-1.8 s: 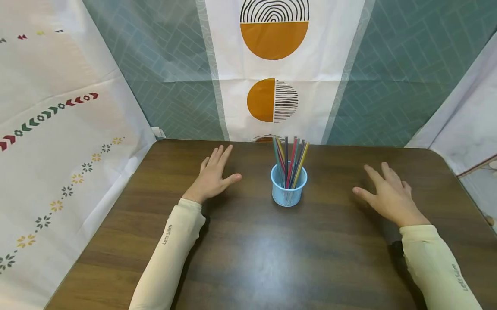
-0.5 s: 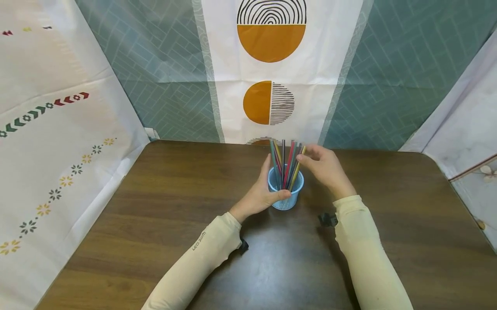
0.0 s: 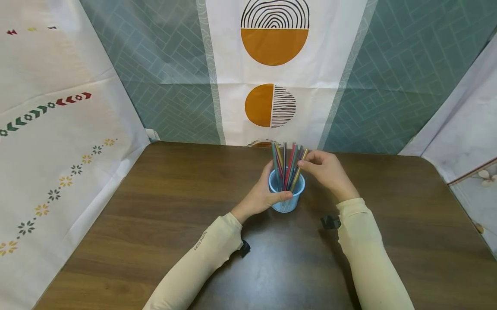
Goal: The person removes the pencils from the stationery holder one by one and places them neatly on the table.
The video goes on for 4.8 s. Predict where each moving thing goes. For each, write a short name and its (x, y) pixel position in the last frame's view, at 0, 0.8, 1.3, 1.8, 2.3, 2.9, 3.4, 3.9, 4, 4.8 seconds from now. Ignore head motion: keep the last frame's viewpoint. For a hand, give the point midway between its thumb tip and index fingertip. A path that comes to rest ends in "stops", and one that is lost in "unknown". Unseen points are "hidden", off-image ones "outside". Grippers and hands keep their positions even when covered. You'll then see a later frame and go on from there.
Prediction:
yellow pencil: (297, 175) (308, 167) (319, 161) (332, 154) (326, 176) (318, 199) (323, 206) (320, 206) (320, 206) (316, 206)
right hand: (300, 164) (314, 149) (334, 131) (349, 127) (332, 144) (313, 171) (317, 179) (316, 179) (315, 179) (318, 170)

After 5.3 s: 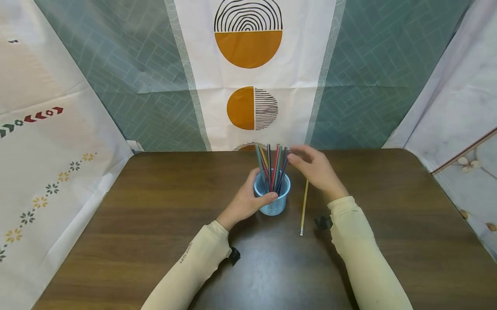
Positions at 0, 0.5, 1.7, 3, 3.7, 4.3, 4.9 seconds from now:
dark striped pencil: (283, 174) (282, 175) (293, 171) (312, 161) (315, 175) (315, 190) (312, 201)
right hand: (287, 152) (282, 159) (299, 150) (332, 133) (327, 142) (321, 156) (317, 167)

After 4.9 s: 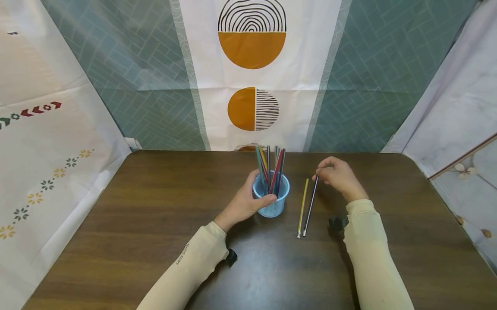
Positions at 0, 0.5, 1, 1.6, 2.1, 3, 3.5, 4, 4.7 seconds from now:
right hand: (317, 169) (316, 171) (315, 174) (314, 179) (315, 182) (313, 187) (312, 185) (292, 158) (282, 164)

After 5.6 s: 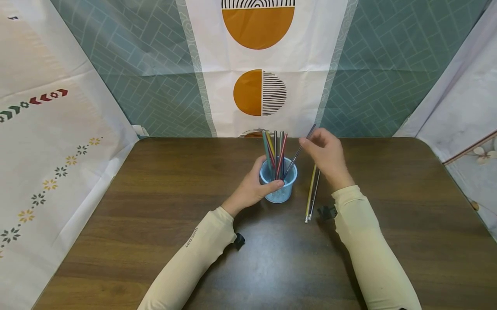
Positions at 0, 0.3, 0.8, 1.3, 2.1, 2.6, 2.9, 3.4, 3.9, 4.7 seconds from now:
dark striped pencil: (298, 154) (301, 151) (306, 148) (313, 143) (328, 137) (332, 158) (329, 175) (324, 183) (322, 188) (321, 189)
right hand: (302, 141) (307, 135) (317, 126) (329, 116) (346, 112) (341, 126) (333, 144) (327, 155) (324, 160) (323, 163)

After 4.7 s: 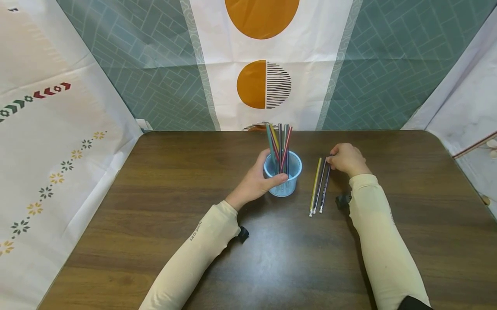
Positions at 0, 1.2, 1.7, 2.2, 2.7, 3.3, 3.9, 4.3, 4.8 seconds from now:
red pencil: (286, 152) (286, 152) (286, 152) (286, 152) (286, 152) (286, 152) (288, 153) (289, 152) (296, 150)
right hand: (328, 157) (327, 158) (328, 157) (328, 157) (326, 148) (295, 132) (283, 140) (285, 140) (297, 135)

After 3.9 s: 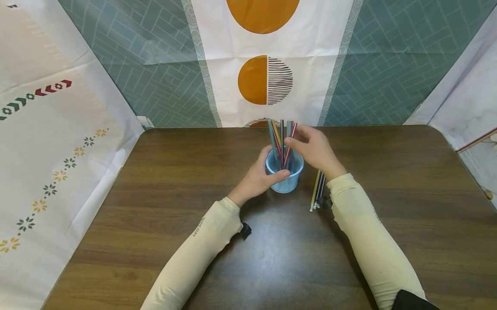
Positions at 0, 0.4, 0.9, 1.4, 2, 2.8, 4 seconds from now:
red pencil: (290, 149) (290, 149) (298, 146) (304, 142) (309, 137) (327, 128) (335, 146)
right hand: (284, 136) (286, 137) (299, 132) (303, 124) (311, 111) (335, 98) (337, 111)

